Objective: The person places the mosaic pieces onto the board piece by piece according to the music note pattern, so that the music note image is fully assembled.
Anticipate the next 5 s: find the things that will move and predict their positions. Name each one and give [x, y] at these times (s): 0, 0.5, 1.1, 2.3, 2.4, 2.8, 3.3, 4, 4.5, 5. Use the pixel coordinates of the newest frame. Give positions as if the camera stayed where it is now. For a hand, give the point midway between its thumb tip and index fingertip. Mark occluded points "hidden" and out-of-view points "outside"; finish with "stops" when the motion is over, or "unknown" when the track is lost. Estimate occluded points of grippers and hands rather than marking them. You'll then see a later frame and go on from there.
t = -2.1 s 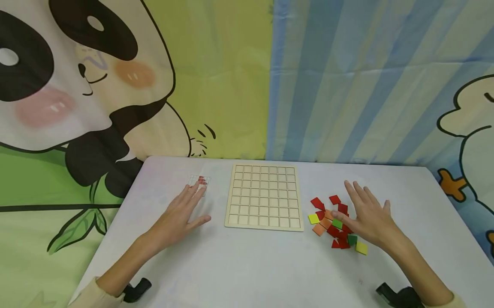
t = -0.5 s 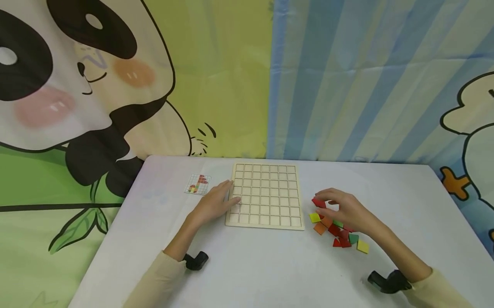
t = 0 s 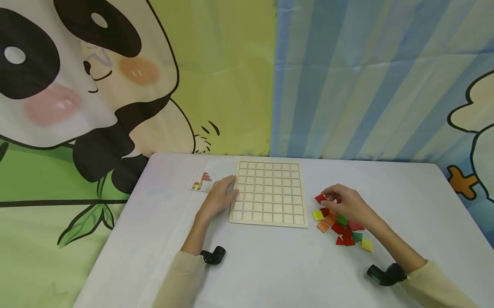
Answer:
red square tile: [320, 198] [320, 198] [321, 199] [305, 193] [301, 191] [279, 176] [268, 167] stops
right hand: [321, 201] [322, 203] [321, 206] [306, 196] [301, 194] [279, 178] [268, 172] [268, 170] stops

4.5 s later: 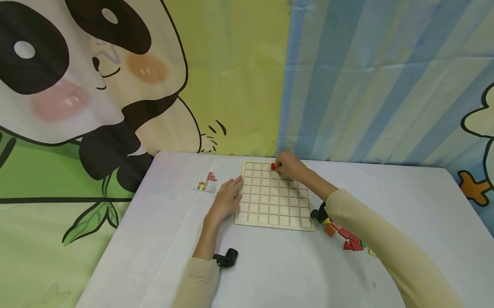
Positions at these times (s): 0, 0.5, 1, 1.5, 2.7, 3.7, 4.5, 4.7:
red triangle tile: [333, 207] [333, 207] [333, 207] [333, 207] [332, 207] [313, 180] [283, 168] [282, 167]
right hand: [274, 172] [276, 169] [311, 208] [347, 226] [333, 213] [310, 181] [281, 168] [279, 168]

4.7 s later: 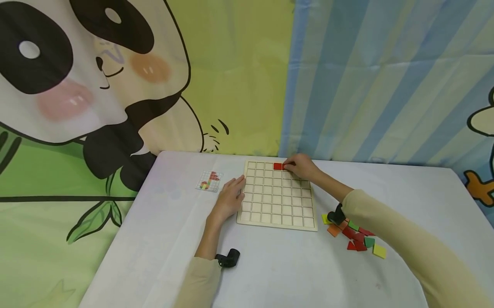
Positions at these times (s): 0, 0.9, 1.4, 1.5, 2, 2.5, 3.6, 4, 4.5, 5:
red square tile: [359, 208] [359, 208] [359, 208] [359, 208] [359, 208] [358, 202] [349, 184] [303, 196] [279, 177] [277, 173]
right hand: [282, 168] [285, 169] [333, 191] [346, 194] [366, 216] [362, 217] [344, 190] [301, 198] [277, 180] [274, 175]

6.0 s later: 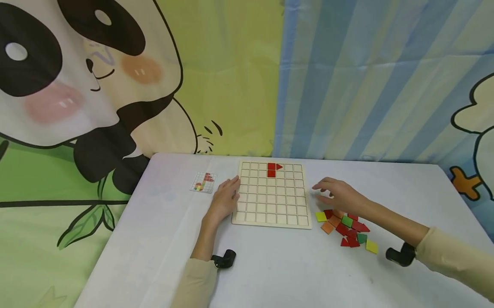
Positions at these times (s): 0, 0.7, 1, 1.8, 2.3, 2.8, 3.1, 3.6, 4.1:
red square tile: hidden [341, 195] [340, 194] [317, 184] [284, 177] [279, 172] stops
right hand: [314, 197] [339, 203] [340, 201] [315, 190] [283, 179] [279, 175] [278, 175] [285, 181] [327, 207]

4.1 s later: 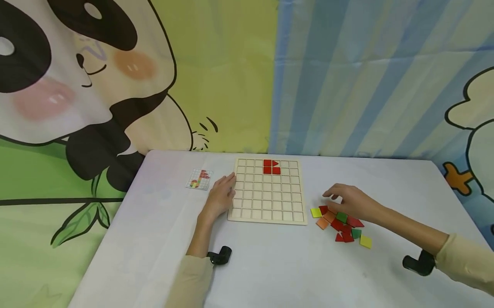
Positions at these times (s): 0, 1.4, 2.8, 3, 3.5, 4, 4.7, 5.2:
red triangle tile: [360, 224] [359, 222] [289, 176] [287, 172] stops
right hand: [323, 204] [360, 226] [286, 177] [285, 174] stops

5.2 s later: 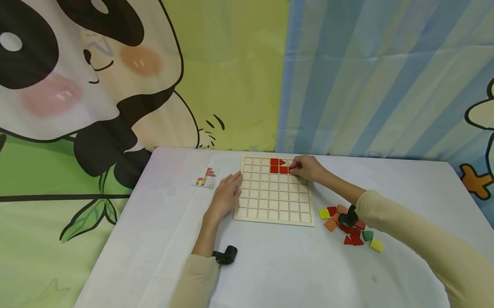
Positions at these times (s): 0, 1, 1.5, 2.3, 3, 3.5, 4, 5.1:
red square tile: [360, 225] [360, 225] [360, 225] [363, 219] [367, 202] [324, 205] [278, 183] [274, 177]
right hand: [289, 172] [311, 188] [347, 216] [363, 228] [367, 210] [324, 209] [276, 187] [272, 180]

